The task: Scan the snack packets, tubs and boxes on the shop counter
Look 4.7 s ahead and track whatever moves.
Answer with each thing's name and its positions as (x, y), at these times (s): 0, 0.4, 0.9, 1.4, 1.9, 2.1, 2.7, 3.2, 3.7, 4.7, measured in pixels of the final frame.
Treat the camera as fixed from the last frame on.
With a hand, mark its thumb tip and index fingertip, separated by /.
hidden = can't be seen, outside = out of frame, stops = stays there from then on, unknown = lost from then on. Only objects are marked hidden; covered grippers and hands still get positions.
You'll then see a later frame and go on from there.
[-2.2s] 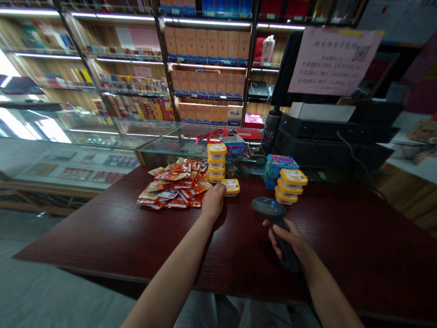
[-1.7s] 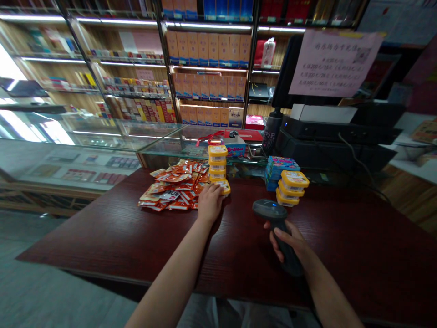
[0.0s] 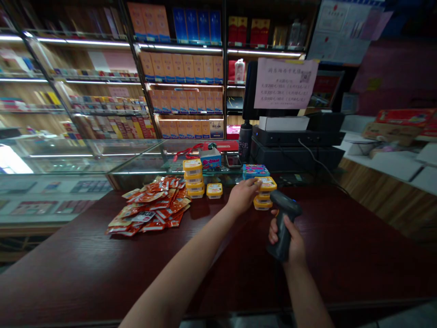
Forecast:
dark gray barcode scanner: (284, 221) (282, 223) (255, 239) (254, 240) (261, 234) (261, 234) (262, 232) (284, 223) (284, 221) (254, 243)
small yellow-lidded tub: (266, 184) (258, 188) (216, 206) (214, 206) (216, 188) stops
small yellow-lidded tub: (264, 196) (264, 196) (264, 196) (264, 196) (264, 196) (264, 196) (264, 196) (263, 192) (251, 193) (214, 207)
left hand: (257, 192)/(262, 184) (247, 195)/(252, 188) (208, 213)/(212, 206) (207, 214)/(211, 207) (208, 195)/(214, 188) (209, 189)/(214, 184) (212, 193)/(216, 185) (256, 201)/(259, 194) (242, 202)/(245, 197) (210, 215)/(212, 211)
right hand: (282, 216)/(274, 214) (281, 219)/(271, 215) (249, 239)/(245, 238) (247, 243)/(246, 242) (256, 231)/(246, 224) (257, 229)/(247, 222) (258, 228)/(247, 221) (285, 213)/(273, 211) (285, 214)/(272, 211) (247, 245)/(245, 245)

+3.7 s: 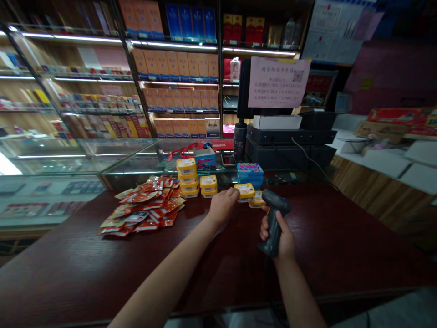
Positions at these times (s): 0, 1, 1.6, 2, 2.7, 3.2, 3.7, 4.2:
dark gray barcode scanner: (275, 219) (246, 241) (249, 236) (251, 234) (250, 233) (276, 221) (276, 222) (249, 236)
small yellow-lidded tub: (244, 191) (207, 206) (206, 203) (207, 176) stops
small yellow-lidded tub: (257, 200) (257, 200) (257, 200) (257, 200) (257, 200) (257, 200) (250, 202) (211, 205)
left hand: (236, 200)/(238, 196) (203, 214)/(206, 210) (197, 210)/(204, 203) (200, 183)/(206, 178) (209, 189)/(213, 182) (246, 207)/(250, 202) (243, 209)/(243, 207) (205, 211)/(208, 207)
right hand: (276, 212)/(264, 209) (238, 243)/(237, 243) (243, 236)/(239, 234) (247, 230)/(240, 227) (245, 228)/(240, 228) (274, 210)/(269, 212) (275, 210)/(268, 212) (242, 232)/(239, 232)

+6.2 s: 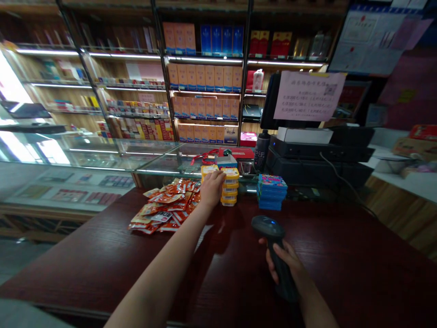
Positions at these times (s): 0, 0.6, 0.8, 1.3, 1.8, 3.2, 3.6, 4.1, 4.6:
dark gray barcode scanner: (275, 250) (288, 241) (291, 241) (290, 242) (278, 246) (280, 250) (280, 249) (287, 244) (287, 243)
flat blue and pink box: (272, 181) (272, 181) (272, 179) (260, 180) (223, 208) (225, 222) (218, 220) stops
left hand: (223, 181)/(227, 175) (262, 198)/(268, 190) (274, 190)/(278, 182) (266, 192)/(267, 193) (229, 213)/(223, 210) (226, 229)/(229, 226) (232, 228)/(228, 219) (244, 223)/(245, 212) (276, 190)/(279, 184)
right hand: (272, 243)/(262, 241) (287, 229)/(277, 229) (289, 228)/(279, 228) (289, 228)/(279, 228) (274, 240)/(265, 236) (275, 243)/(268, 242) (276, 242)/(269, 241) (282, 233)/(277, 234) (283, 229)/(277, 231)

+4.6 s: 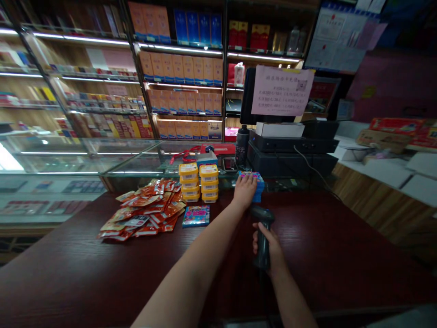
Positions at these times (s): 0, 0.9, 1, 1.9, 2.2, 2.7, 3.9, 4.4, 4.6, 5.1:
dark gray barcode scanner: (263, 235) (258, 238) (253, 242) (253, 243) (254, 243) (254, 244) (254, 242) (266, 235) stops
flat blue and pink box: (250, 178) (210, 207) (209, 211) (208, 211) (200, 206) (193, 219) (188, 220) (190, 223) stops
flat blue and pink box: hidden (251, 183) (251, 183) (251, 183) (251, 183) (251, 183) (251, 183) (251, 183) (251, 182) (233, 187)
left hand: (254, 185)/(257, 180) (214, 213)/(209, 210) (214, 216)/(209, 213) (216, 217)/(211, 215) (205, 209)/(204, 205) (202, 229)/(204, 221) (197, 225)/(198, 218) (245, 204)/(252, 194) (251, 194)/(258, 185) (236, 194)/(238, 194)
right hand: (258, 223)/(254, 225) (252, 230)/(247, 230) (248, 234)/(242, 233) (246, 239)/(244, 240) (248, 238)/(245, 239) (249, 236)/(244, 237) (250, 234)/(246, 235) (263, 222)/(257, 224) stops

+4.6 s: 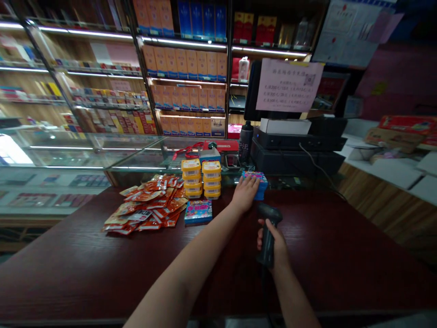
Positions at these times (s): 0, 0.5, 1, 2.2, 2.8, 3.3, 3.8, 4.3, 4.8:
dark gray barcode scanner: (268, 231) (268, 232) (251, 241) (255, 241) (256, 240) (258, 237) (266, 232) stops
flat blue and pink box: (254, 179) (236, 183) (203, 206) (197, 203) (196, 212) (192, 213) stops
flat blue and pink box: hidden (254, 182) (254, 182) (254, 182) (254, 182) (254, 182) (254, 182) (252, 181) (225, 191)
left hand: (254, 191)/(261, 182) (238, 191)/(241, 190) (211, 212)/(205, 208) (192, 211)/(193, 206) (204, 218)/(203, 213) (204, 215)/(204, 211) (242, 204)/(249, 196) (254, 189)/(256, 189) (217, 200)/(217, 197)
right hand: (266, 219)/(260, 222) (265, 220)/(258, 222) (251, 234)/(240, 230) (251, 238)/(246, 236) (251, 237)/(247, 235) (254, 231)/(248, 229) (261, 222)/(257, 223) stops

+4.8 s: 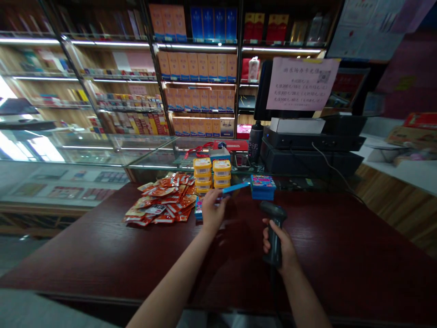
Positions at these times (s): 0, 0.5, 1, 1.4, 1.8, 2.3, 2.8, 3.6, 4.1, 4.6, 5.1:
dark gray barcode scanner: (275, 231) (262, 239) (263, 239) (265, 238) (265, 238) (264, 239) (264, 238) (275, 231) (277, 228) (277, 230) (265, 235)
flat blue and pink box: (235, 188) (215, 201) (212, 201) (212, 199) (212, 206) (209, 204) (209, 205) (204, 203) stops
flat blue and pink box: (263, 181) (263, 181) (263, 181) (263, 181) (263, 181) (263, 181) (263, 181) (263, 181) (262, 179) (240, 183) (215, 198)
left hand: (227, 197)/(227, 194) (219, 208)/(213, 205) (215, 208)/(210, 206) (201, 207)/(207, 201) (215, 215)/(214, 207) (210, 213)/(209, 206) (207, 216)/(209, 206) (241, 210)/(247, 202) (263, 190)/(269, 183) (245, 191)/(250, 188) (218, 205)/(215, 205)
right hand: (270, 220)/(265, 221) (258, 236)/(252, 236) (260, 236)/(254, 237) (261, 235)/(255, 235) (261, 234)/(255, 233) (261, 234)/(255, 234) (260, 234)/(254, 234) (271, 221)/(266, 223) (273, 218)/(268, 220) (273, 219)/(268, 221) (262, 230)/(254, 227)

